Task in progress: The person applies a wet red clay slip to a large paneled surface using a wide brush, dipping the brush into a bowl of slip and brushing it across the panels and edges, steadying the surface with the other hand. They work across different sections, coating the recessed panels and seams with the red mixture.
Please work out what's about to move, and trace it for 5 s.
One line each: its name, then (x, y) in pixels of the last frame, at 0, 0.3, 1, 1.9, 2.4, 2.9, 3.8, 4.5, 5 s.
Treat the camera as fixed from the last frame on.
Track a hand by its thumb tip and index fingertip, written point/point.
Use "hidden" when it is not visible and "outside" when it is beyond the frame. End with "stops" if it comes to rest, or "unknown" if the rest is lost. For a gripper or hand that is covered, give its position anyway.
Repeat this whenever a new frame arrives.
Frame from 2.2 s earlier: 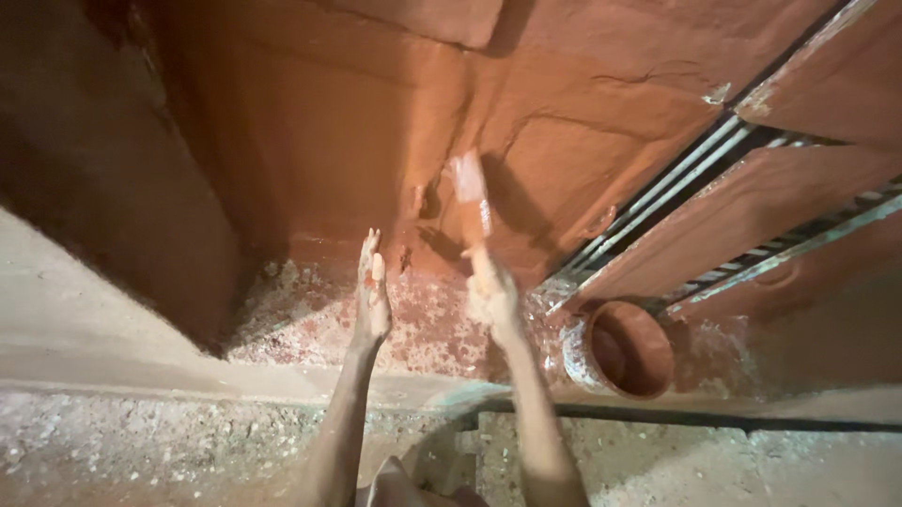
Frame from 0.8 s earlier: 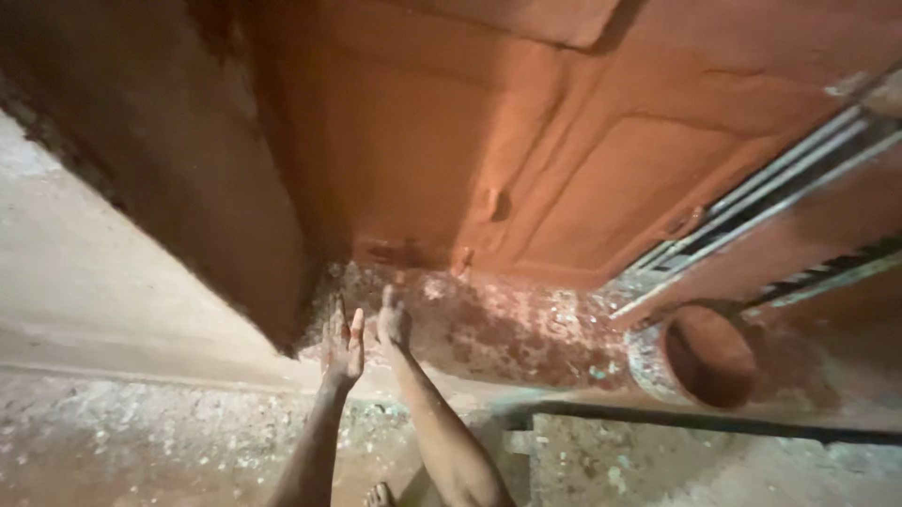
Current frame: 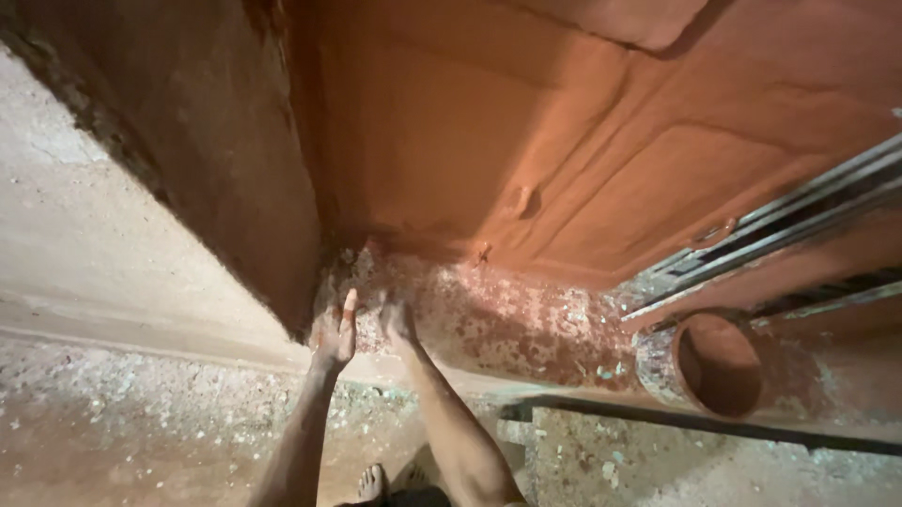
wide paint brush: (385, 275) (443, 269) (469, 287) (416, 184) (512, 199) (462, 302) (571, 266) (561, 309) (705, 222)
left hand: (357, 295)/(349, 261) (373, 260)/(353, 232) (362, 262)/(362, 216) (362, 248)/(404, 239) (418, 242)/(407, 213) (449, 263)/(435, 226) (495, 293)/(483, 258) (562, 291)/(546, 249) (594, 277)/(581, 241)
right hand: (394, 264)/(369, 272) (432, 265)/(417, 287) (453, 273)/(453, 275) (389, 239)/(416, 218) (481, 231)/(513, 221) (452, 310)/(459, 314) (584, 284)/(573, 306) (555, 330)/(550, 325) (676, 275)/(682, 261)

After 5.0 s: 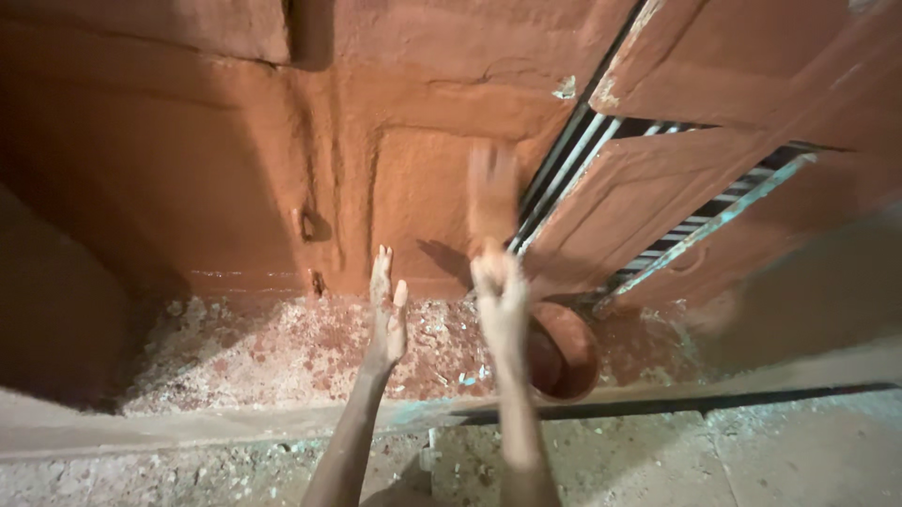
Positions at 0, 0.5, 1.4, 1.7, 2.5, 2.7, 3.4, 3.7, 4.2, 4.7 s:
wide paint brush: (492, 218) (434, 226) (402, 153) (355, 274) (328, 138) (372, 141) (445, 302) (448, 187) (398, 291) (395, 263)
left hand: (401, 288)/(387, 255) (386, 271)/(373, 235) (330, 270)/(320, 234) (280, 261)/(275, 200) (278, 220)/(248, 144) (272, 242)/(250, 159) (381, 266)/(368, 218) (378, 268)/(363, 228) (362, 282)/(351, 232) (347, 273)/(333, 233)
right hand: (475, 272)/(484, 258) (426, 269)/(450, 251) (383, 230)/(419, 206) (352, 304)/(373, 281) (359, 184)/(342, 198) (407, 190)/(374, 178) (441, 325)/(451, 318) (435, 238)/(458, 218) (400, 311)/(393, 306) (398, 294)/(387, 295)

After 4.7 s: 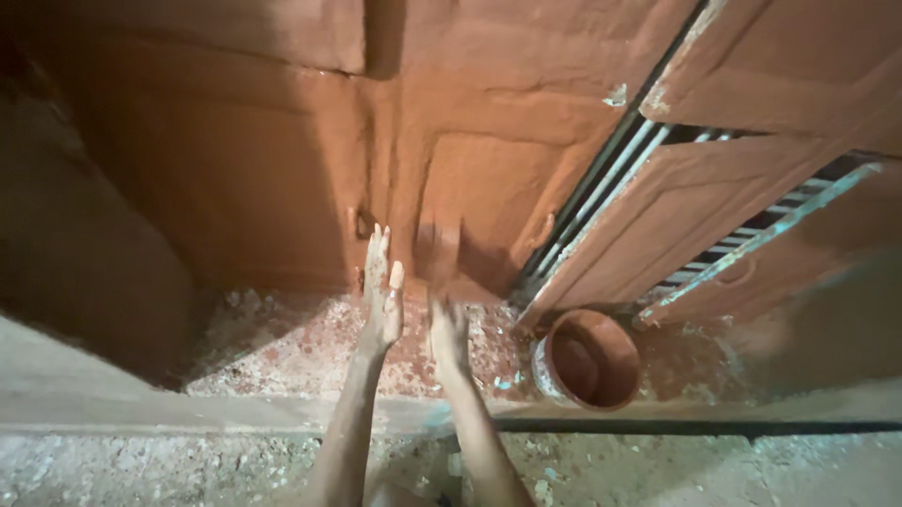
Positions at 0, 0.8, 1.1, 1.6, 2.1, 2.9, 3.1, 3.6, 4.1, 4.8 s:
wide paint brush: (438, 265) (427, 285) (436, 250) (418, 285) (442, 173) (448, 187) (412, 281) (423, 158) (420, 252) (524, 237)
left hand: (397, 270)/(385, 233) (387, 288)/(374, 248) (390, 290)/(373, 254) (382, 283)/(364, 249) (377, 279)/(360, 245) (380, 275)/(364, 240) (377, 275)/(363, 238) (379, 268)/(364, 233) (376, 277)/(363, 238) (384, 264)/(367, 226)
right hand: (440, 294)/(430, 295) (424, 309)/(416, 318) (433, 281)/(426, 277) (419, 308)/(413, 315) (436, 242)/(430, 236) (439, 252)/(432, 243) (416, 303)/(411, 304) (421, 226)/(413, 222) (415, 281)/(409, 274) (504, 279)/(523, 248)

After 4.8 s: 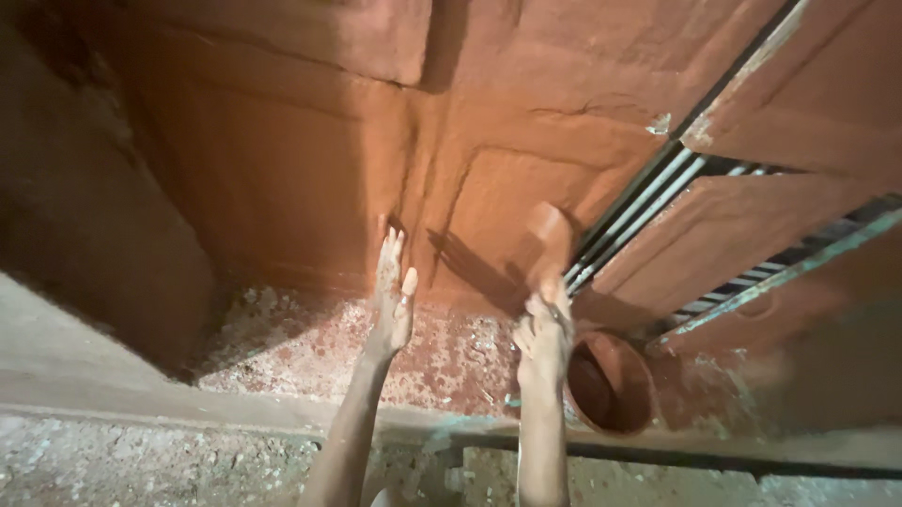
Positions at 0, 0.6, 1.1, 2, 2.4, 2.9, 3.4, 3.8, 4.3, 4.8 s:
wide paint brush: (551, 256) (485, 242) (433, 255) (483, 283) (465, 299) (467, 218) (414, 302) (417, 233) (595, 438) (600, 400)
left hand: (411, 274)/(397, 234) (401, 274)/(387, 232) (399, 277)/(384, 235) (405, 292)/(388, 256) (405, 297)/(388, 262) (411, 290)/(394, 255) (383, 277)/(370, 237) (375, 300)/(366, 261) (535, 433)/(526, 385) (585, 461)/(574, 401)
right hand: (528, 297)/(548, 267) (477, 302)/(499, 260) (438, 311)/(451, 270) (471, 329)/(495, 301) (456, 340)/(474, 313) (456, 280)/(468, 243) (411, 336)/(419, 297) (408, 308)/(421, 273) (589, 497)/(603, 486) (607, 416)/(598, 411)

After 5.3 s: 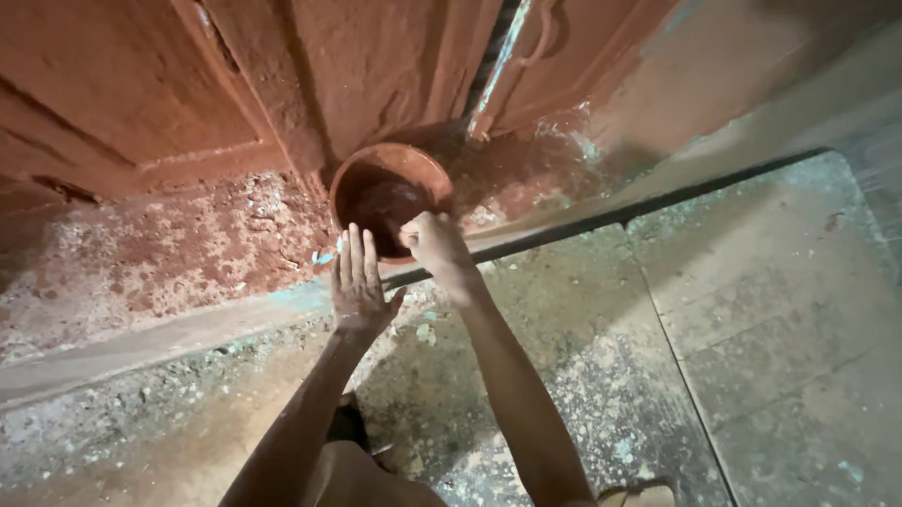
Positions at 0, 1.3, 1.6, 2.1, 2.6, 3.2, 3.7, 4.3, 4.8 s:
wide paint brush: (409, 218) (445, 169) (441, 229) (440, 251) (350, 224) outside outside (137, 201) outside
left hand: (406, 291)/(365, 233) (408, 288)/(369, 236) (410, 289)/(371, 231) (392, 284)/(348, 222) (84, 298)/(9, 261) outside outside outside outside
right hand: (412, 235)/(413, 239) (507, 233)/(502, 206) (491, 290)/(491, 265) (444, 288)/(432, 282) (343, 277)/(352, 246) (47, 40)/outside (90, 58)/outside (142, 244)/(145, 206) outside

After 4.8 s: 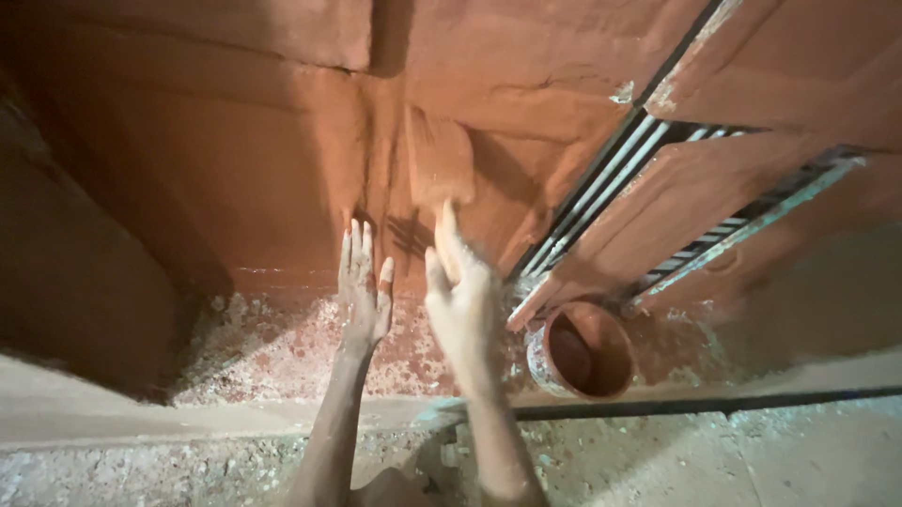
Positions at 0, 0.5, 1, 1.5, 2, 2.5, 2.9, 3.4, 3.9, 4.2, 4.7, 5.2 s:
wide paint brush: (444, 180) (399, 265) (402, 265) (495, 160) (424, 316) (540, 161) (468, 297) (574, 203) (492, 311) (597, 169) (495, 314) (494, 242)
left hand: (389, 261)/(364, 224) (378, 261)/(352, 221) (378, 280)/(349, 242) (437, 283)/(413, 248) (409, 290)/(387, 256) (426, 269)/(406, 231) (451, 279)/(432, 241) (460, 291)/(441, 254) (456, 295)/(437, 257) (457, 288)/(437, 250) (446, 297)/(426, 259) (434, 287)/(414, 251)
right hand: (433, 265)/(447, 215) (395, 313)/(402, 282) (404, 318)/(412, 295) (487, 246)/(502, 199) (427, 342)/(426, 306) (516, 248)/(537, 201) (468, 330)/(475, 321) (550, 262)/(573, 226) (494, 306)/(484, 313) (591, 235)/(591, 205) (497, 314)/(490, 317) (492, 300)/(501, 265)

